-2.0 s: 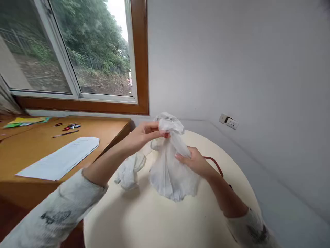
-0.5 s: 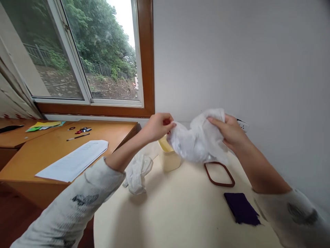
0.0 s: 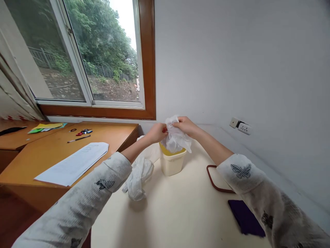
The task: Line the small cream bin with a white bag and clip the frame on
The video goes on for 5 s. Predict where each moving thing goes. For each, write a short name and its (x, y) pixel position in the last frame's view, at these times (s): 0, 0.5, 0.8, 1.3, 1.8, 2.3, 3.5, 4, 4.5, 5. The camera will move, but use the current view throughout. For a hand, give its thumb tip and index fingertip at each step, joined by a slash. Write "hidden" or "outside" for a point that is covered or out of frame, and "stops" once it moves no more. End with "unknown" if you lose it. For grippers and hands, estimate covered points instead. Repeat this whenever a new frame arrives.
white plastic liner bag: (175, 138) (176, 140) (175, 141) (176, 140) (176, 150) (174, 144) (175, 146) (175, 140) (176, 136) (175, 140)
left hand: (167, 133)/(167, 134) (162, 137)/(163, 138) (164, 141)/(165, 144) (163, 143)/(166, 145) (167, 154)/(167, 157) (164, 147)/(163, 148) (168, 138)/(169, 140) (168, 134)/(168, 137) (169, 124)/(172, 125) (171, 125)/(174, 126)
right hand: (172, 124)/(169, 125) (180, 131)/(177, 133) (172, 134)/(172, 137) (179, 132)/(178, 136) (172, 150)/(172, 150) (180, 133)/(181, 137) (173, 137)/(174, 140) (181, 125)/(182, 129) (187, 122)/(185, 126) (185, 125)/(182, 129)

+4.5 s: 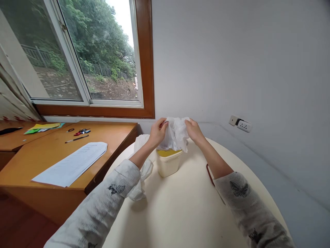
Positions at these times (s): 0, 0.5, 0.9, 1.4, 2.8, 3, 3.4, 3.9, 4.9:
white plastic liner bag: (174, 136) (174, 139) (172, 141) (170, 143) (176, 149) (182, 155) (192, 148) (182, 152) (184, 176)
small cream bin: (169, 162) (169, 162) (169, 162) (169, 162) (173, 167) (179, 175) (185, 186) stops
left hand: (167, 123)/(170, 124) (170, 124)/(172, 126) (162, 136)/(159, 128) (160, 144)/(162, 142) (174, 167)/(170, 166) (176, 178)/(175, 178) (181, 151)/(177, 159) (170, 147)/(167, 152) (167, 175)/(169, 169)
right hand: (186, 121)/(184, 125) (183, 124)/(181, 129) (185, 128)/(185, 133) (177, 134)/(180, 138) (185, 143)/(181, 147) (196, 146)/(187, 151) (201, 132)/(196, 130) (180, 182)/(171, 182) (200, 178)/(208, 189)

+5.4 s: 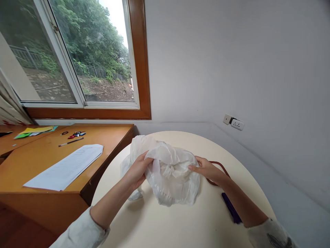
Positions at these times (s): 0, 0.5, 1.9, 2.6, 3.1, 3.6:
white plastic liner bag: (173, 174) (175, 171) (174, 170) (177, 168) (178, 173) (178, 174)
left hand: (157, 159)/(159, 156) (146, 148)/(154, 153) (160, 163)/(161, 158) unknown
right hand: (190, 166)/(187, 160) (200, 152)/(198, 153) (186, 155)/(182, 160) (183, 146)/(182, 147) (187, 153)/(187, 154) (191, 154)/(192, 153)

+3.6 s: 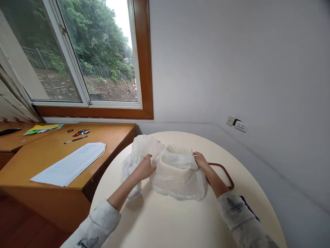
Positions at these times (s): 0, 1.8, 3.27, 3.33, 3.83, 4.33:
white plastic liner bag: (178, 175) (178, 174) (188, 187) (189, 189) (184, 196) (183, 200)
small cream bin: (177, 171) (178, 172) (184, 181) (185, 183) (184, 187) (182, 187)
left hand: (156, 165)/(153, 156) (171, 191)/(168, 165) (176, 184)/(175, 188) (176, 186)/(176, 189) (177, 184)/(178, 186) (175, 171)/(176, 166)
right hand: (192, 155)/(192, 154) (180, 186)/(188, 168) (200, 149)/(194, 145) (197, 148)/(189, 145) (200, 161)/(187, 163) (202, 156)/(193, 161)

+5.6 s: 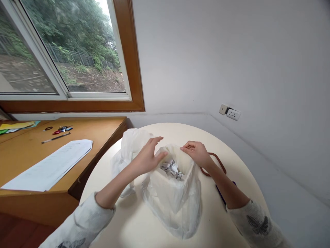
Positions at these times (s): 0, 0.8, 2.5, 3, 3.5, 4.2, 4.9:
white plastic liner bag: (174, 192) (175, 191) (173, 187) (172, 186) (172, 186) (174, 187) (167, 187)
left hand: (167, 152)/(164, 139) (169, 183)/(155, 149) (174, 188)/(164, 160) (174, 187)/(163, 160) (174, 188)/(162, 159) (169, 186)/(166, 178) (161, 189)/(156, 176)
right hand: (181, 148)/(183, 151) (196, 148)/(189, 143) unknown

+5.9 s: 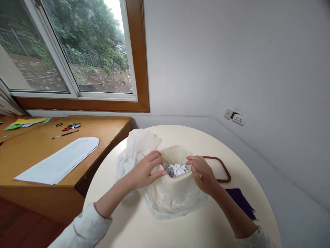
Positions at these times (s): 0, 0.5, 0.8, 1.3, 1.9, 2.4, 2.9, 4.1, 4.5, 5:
white plastic liner bag: (175, 185) (174, 185) (173, 185) (173, 186) (174, 186) (173, 182) (173, 182) (171, 176) stops
small cream bin: (175, 177) (175, 176) (175, 177) (174, 176) (174, 176) (173, 173) (173, 173) (171, 168) stops
brown square clip frame: (216, 169) (216, 169) (216, 169) (216, 169) (216, 169) (216, 169) (216, 169) (199, 138) (173, 141) (168, 149)
left hand: (165, 173)/(164, 170) (165, 177)/(165, 167) (165, 175)/(159, 146) (169, 183)/(164, 155) (169, 182)/(162, 155) (168, 181)/(161, 152) (168, 181)/(164, 152) (160, 163)/(164, 152) (158, 141)/(152, 129) (155, 142)/(157, 135)
right hand: (193, 169)/(187, 168) (195, 165)/(190, 163) (193, 175)/(196, 149) (179, 185)/(179, 161) (179, 185)/(179, 162) (176, 185)/(178, 160) (177, 182)/(179, 160) (202, 155)/(199, 153) (182, 161)/(176, 164) (183, 144)/(181, 133)

